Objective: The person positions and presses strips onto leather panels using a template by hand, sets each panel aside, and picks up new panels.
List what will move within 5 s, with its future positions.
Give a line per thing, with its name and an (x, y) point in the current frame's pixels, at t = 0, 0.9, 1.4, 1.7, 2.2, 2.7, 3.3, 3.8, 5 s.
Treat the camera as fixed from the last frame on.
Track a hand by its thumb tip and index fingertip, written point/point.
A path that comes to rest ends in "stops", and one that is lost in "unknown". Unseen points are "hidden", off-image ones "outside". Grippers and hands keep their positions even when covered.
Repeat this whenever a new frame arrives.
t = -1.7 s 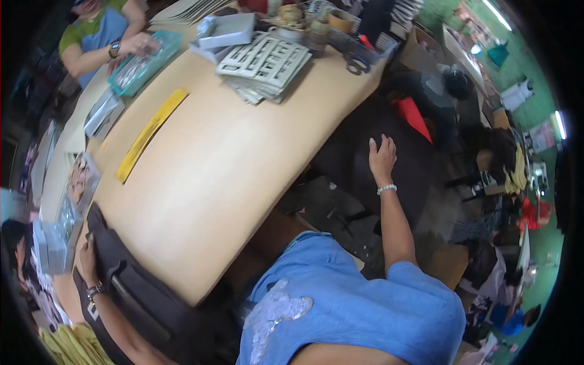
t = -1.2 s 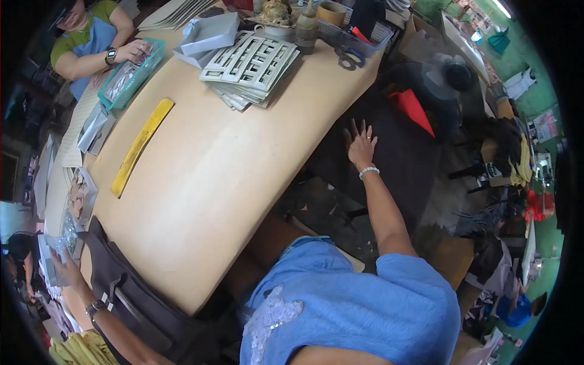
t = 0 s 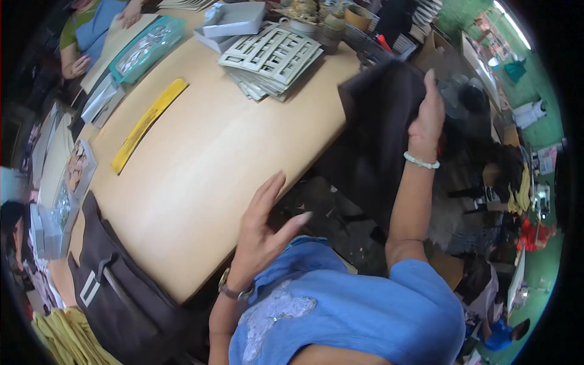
dark brown leather panel: (383, 137) (197, 188) (216, 199) stops
yellow template strip: (146, 123) (146, 123) (146, 123) (146, 123) (134, 118) (182, 196) (177, 167) (172, 164) (170, 168)
left hand: (301, 219)/(280, 175) (147, 268)/(134, 258) (222, 235)/(181, 211) (243, 240)/(203, 219) unknown
right hand: (429, 72)/(416, 67) (223, 176)/(226, 135) (253, 205)/(266, 167) (157, 129)/(154, 115) (123, 118)/(127, 109) (178, 156)/(179, 146) (210, 142)/(212, 111) (214, 125)/(217, 99) (223, 117)/(202, 108)

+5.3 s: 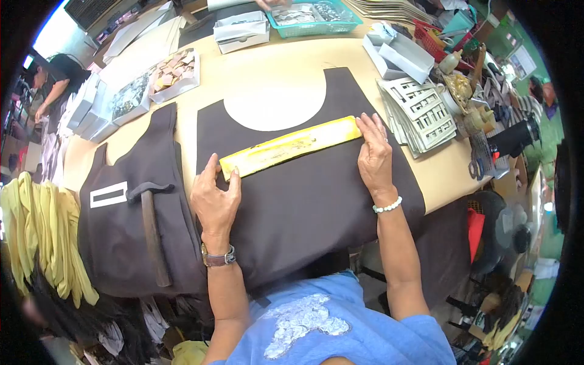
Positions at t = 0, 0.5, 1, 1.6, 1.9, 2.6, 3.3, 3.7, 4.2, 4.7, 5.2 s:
left hand: (234, 172)/(213, 155) (226, 177)/(212, 155) (227, 179)/(219, 158) (230, 178)/(230, 165) (230, 178)/(229, 165) (231, 178)/(229, 165) (230, 178)/(229, 165) (243, 181)/(239, 158) (267, 166)/(258, 150) (263, 196)/(235, 171) (254, 188)/(229, 171)
right hand: (364, 138)/(359, 118) (368, 137)/(371, 121) (365, 140)/(366, 125) (359, 155)/(358, 138) (358, 156)/(358, 139) (357, 156)/(358, 138) (356, 155)/(357, 137) (347, 152)/(352, 133) (333, 160)/(346, 135) stops

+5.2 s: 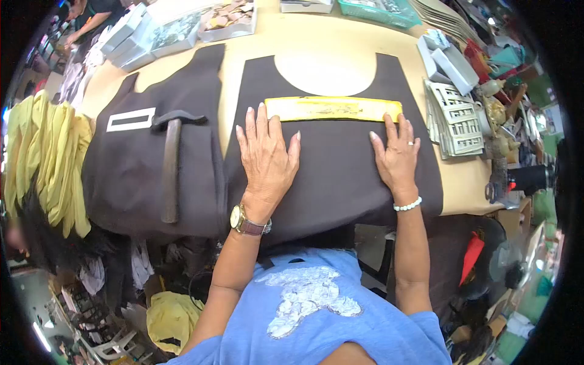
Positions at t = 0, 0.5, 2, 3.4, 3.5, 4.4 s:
left hand: (294, 139)/(273, 116) (301, 142)/(285, 115) (298, 142)/(280, 116) (324, 131)/(321, 107) (324, 132)/(323, 107) (318, 111)/(306, 104)
right hand: (373, 136)/(388, 115) (373, 137)/(390, 117) (372, 136)/(391, 116) (373, 137)/(392, 118) (374, 137)/(392, 118) (442, 107)/(456, 114)

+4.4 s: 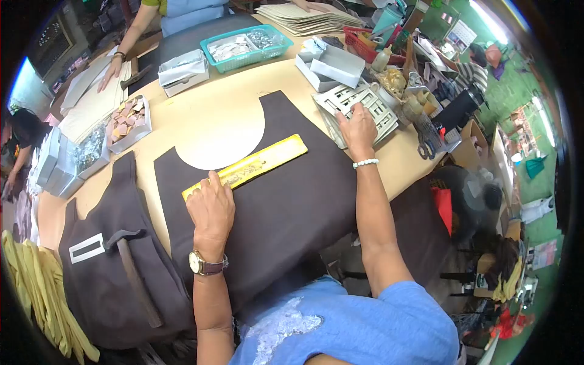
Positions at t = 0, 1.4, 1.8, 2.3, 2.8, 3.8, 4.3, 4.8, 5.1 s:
white rectangular frame strip: (354, 102) (256, 191) (253, 191) stops
left hand: (225, 183)/(214, 182) (202, 196)/(202, 185) (212, 206)/(203, 190) (213, 207)/(203, 190) (213, 206)/(203, 189) (219, 215)/(221, 205) (214, 228)/(222, 208) (216, 229)/(222, 208) (220, 229)/(222, 207)
right hand: (337, 113)/(354, 110) (286, 168)/(285, 160) (283, 168)/(284, 161) (282, 168)/(283, 161) (290, 170)/(293, 156) (293, 170)/(290, 166) (243, 206)/(230, 184) (281, 174)/(278, 153) (251, 214)/(245, 190)

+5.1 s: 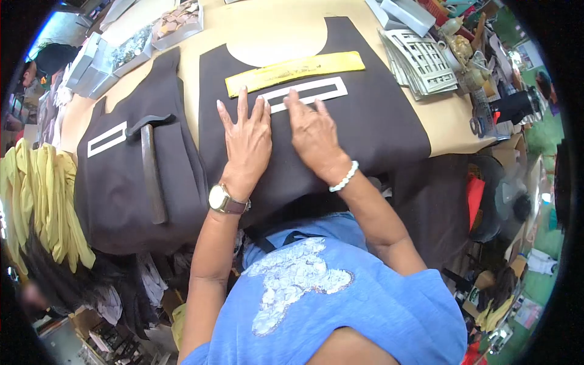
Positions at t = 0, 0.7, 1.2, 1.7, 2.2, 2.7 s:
dark brown leather panel: (306, 132) (306, 132) (306, 132) (286, 185) (105, 263) (141, 199)
yellow template strip: (295, 70) (293, 69) (276, 18) stops
white rectangular frame strip: (303, 94) (303, 94) (303, 94) (256, 174) hidden (85, 148)
left hand: (258, 125)/(265, 103) (241, 123)/(218, 102) (240, 124)/(215, 110) (186, 238)/(180, 223) unknown
right hand: (296, 115)/(295, 89) (309, 75)/(301, 62) (333, 40)/(347, 25) (370, 109)/(369, 95) unknown

